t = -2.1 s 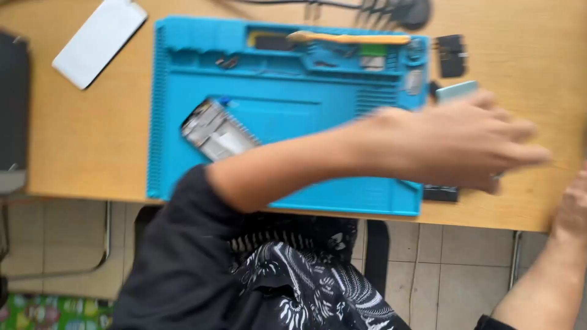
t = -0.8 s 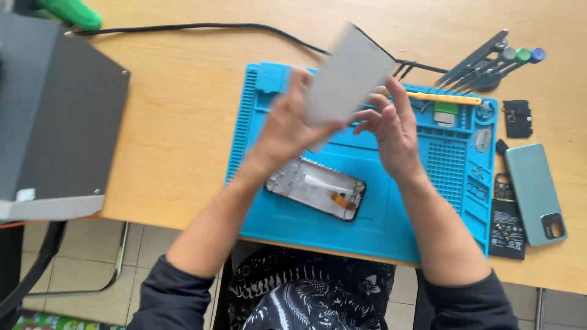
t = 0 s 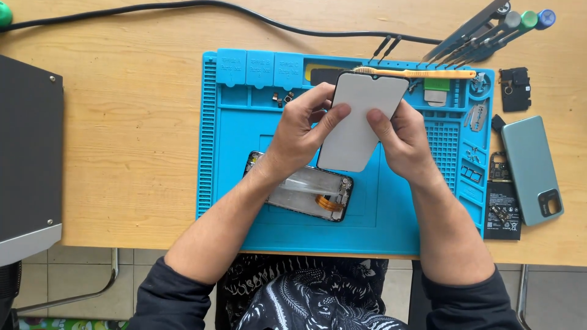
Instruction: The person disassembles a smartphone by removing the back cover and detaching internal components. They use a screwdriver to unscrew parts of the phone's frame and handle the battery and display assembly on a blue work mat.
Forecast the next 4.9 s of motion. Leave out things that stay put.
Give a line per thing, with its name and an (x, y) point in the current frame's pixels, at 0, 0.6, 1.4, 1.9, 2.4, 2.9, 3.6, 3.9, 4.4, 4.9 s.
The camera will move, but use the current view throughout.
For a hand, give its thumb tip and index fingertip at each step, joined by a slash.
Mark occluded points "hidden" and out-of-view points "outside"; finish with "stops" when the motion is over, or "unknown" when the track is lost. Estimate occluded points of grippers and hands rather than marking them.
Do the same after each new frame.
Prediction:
stack of white screen sheets: (360, 119) (358, 117) (429, 79) (385, 115) (360, 149) (361, 167) stops
phone mid-frame: (299, 188) (299, 188) (299, 188) (304, 193) (240, 213) (270, 230) outside outside outside outside
gray metal display backing sheet: hidden hidden hidden hidden (238, 217) (268, 234) outside outside outside hidden
black display flex board with orange ribbon: (328, 204) (328, 204) (328, 204) (327, 206) hidden hidden hidden hidden hidden outside
left hand: (348, 107)/(356, 98) (349, 104)/(356, 98) (274, 70)/(275, 55) (301, 221)/(313, 169) (198, 224)/(257, 184) (229, 237)/(291, 210) outside/(308, 304) outside outside outside
right hand: (375, 109)/(359, 114) (370, 111)/(357, 116) (439, 87)/(427, 80) (400, 124)/(397, 135) (370, 155)/(358, 140) (367, 153)/(368, 120) outside/(351, 261) (388, 300)/(350, 272) outside/(324, 280) outside/(344, 291)

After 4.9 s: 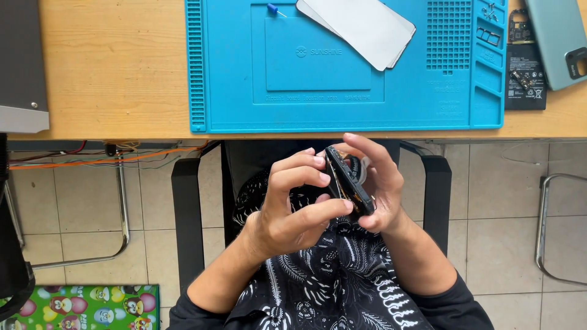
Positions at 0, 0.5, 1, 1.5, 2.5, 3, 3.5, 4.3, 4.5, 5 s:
phone mid-frame: (350, 182) (342, 187) (340, 193) (350, 202) (311, 187) (321, 191) (325, 193) (318, 182) (320, 178) (343, 181)
black display flex board with orange ribbon: (353, 168) (345, 169) (339, 172) (348, 182) (316, 171) (321, 172) (322, 178) (324, 166) (325, 165) (341, 161)
left hand: (325, 196)/(347, 205) (321, 210)/(340, 212) (324, 215)/(333, 211) (323, 234)/(326, 227) (324, 197)/(310, 202) (311, 206)/(321, 203) (313, 211)/(320, 208) (324, 206)/(295, 181) (315, 201)/(286, 169) (297, 192)/(282, 162)
right hand: (366, 224)/(350, 138) (364, 233)/(359, 126) (349, 241)/(367, 127) (332, 259)/(370, 149) (328, 229)/(322, 198) (356, 213)/(337, 198) (363, 211)/(338, 197) (348, 210)/(331, 185) (351, 203)/(333, 182) (379, 176)/(367, 144)

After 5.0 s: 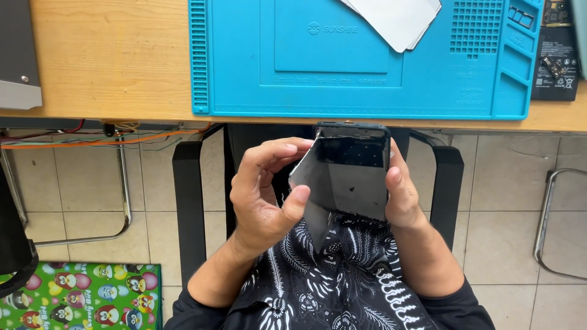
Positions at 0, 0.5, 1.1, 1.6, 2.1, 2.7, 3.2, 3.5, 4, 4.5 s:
phone mid-frame: (353, 172) (376, 163) (391, 153) (411, 128) (421, 131) (410, 134) (501, 84) (492, 29) (461, 50) (461, 50)
gray metal display backing sheet: (312, 191) (301, 170) (205, 39) (210, 41) stops
black display flex board with orange ribbon: (352, 151) (378, 135) (399, 120) (427, 91) (455, 66) (440, 62) (408, 62) (372, 87) (379, 102) (371, 126)
left hand: (307, 184)/(292, 151) (303, 157)/(259, 102) (202, 9)/outside (412, 77)/(413, 88) (436, 62)/(441, 70) (427, 53)/(424, 74) (386, 66)/(387, 60) (360, 77)/(353, 56) (382, 115)/(375, 135) (346, 109)/(324, 57)
right hand: (392, 168)/(380, 134) (420, 158)/(374, 133) (444, 138)/(368, 125) (499, 111)/(438, 76) (461, 133)/(423, 113) (446, 131)/(415, 105) (575, 67)/(509, 39) (480, 39)/(499, 19) (428, 161)/(374, 124) (386, 140)/(378, 146)

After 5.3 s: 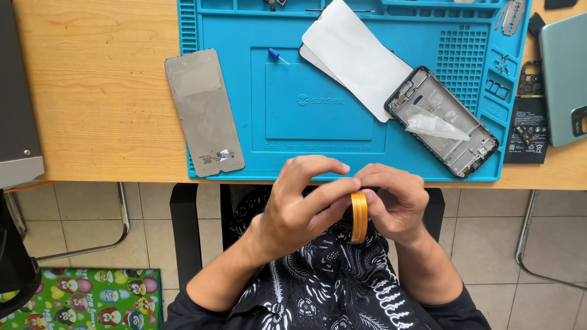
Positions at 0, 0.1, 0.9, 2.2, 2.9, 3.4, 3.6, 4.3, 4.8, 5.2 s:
phone mid-frame: (441, 121) (441, 121) (441, 121) (441, 121) (441, 121) (441, 121) (441, 121) (431, 122) (420, 145) (405, 162)
black display flex board with orange ribbon: (360, 197) (353, 197) (365, 188) (336, 188) (311, 145) (227, 95) (237, 88) (249, 102) stops
left hand: (349, 190)/(358, 183) (353, 203)/(351, 208) (347, 242)/(352, 239) (337, 193)/(300, 148) (310, 158)/(308, 154) (225, 96)/(221, 93) (244, 96)/(225, 66) (398, 182)/(415, 148) (393, 193)/(403, 174) (353, 120)/(394, 82)
right hand: (360, 189)/(355, 190) (360, 187)/(354, 193) (388, 177)/(377, 179) (341, 202)/(343, 195) (354, 172)/(355, 152) (404, 163)/(408, 151) (445, 147)/(463, 123) (435, 115)/(436, 115) (421, 148)/(437, 111) (403, 190)/(422, 138)

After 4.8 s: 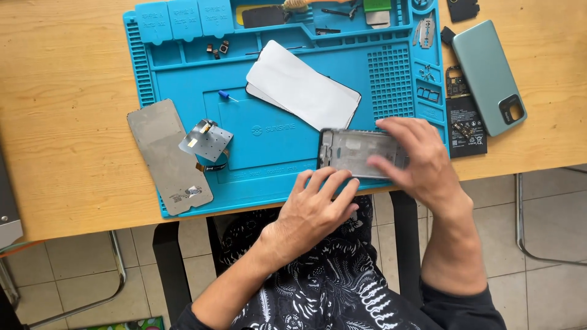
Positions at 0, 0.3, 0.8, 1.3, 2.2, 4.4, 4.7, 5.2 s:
stack of white screen sheets: (303, 86) (303, 86) (314, 94) (91, 48) (65, 121) stops
phone mid-frame: (365, 154) (359, 171) (363, 174) (341, 138) (343, 132) stops
green electric screwdriver tool: hidden hidden hidden hidden hidden (359, 228) (355, 243) (358, 243)
left hand: (353, 202)/(356, 183) (306, 141)/(329, 104) (304, 122)/(317, 73) (117, 81)/(62, 36) unknown
right hand: (370, 157)/(375, 122) (366, 197)/(369, 148) (365, 203)/(380, 158) (351, 168)/(355, 118) (298, 180)/(294, 168) (348, 245)/(400, 164) (344, 265)/(396, 185) (354, 263)/(395, 183)

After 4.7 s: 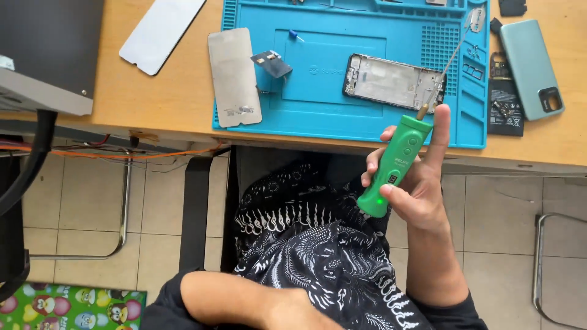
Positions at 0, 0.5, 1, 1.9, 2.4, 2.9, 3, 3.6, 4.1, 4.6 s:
phone mid-frame: (394, 83) (394, 83) (403, 71) (372, 65) (371, 67) stops
green electric screwdriver tool: (396, 165) (397, 171) (446, 168) (415, 117) stops
left hand: (346, 319)/(357, 319) (329, 206)/(340, 166) (371, 91)/(357, 69) (348, 114)/(332, 60) (344, 119)/(335, 61) stops
right hand: (381, 185)/(445, 112) (392, 185)/(442, 118) (463, 159)/(452, 130) (398, 129)/(419, 109) (398, 130)/(419, 110) (396, 129)/(416, 109) (396, 129)/(415, 108) (395, 130)/(413, 108) (396, 133)/(411, 107) (394, 129)/(412, 107)

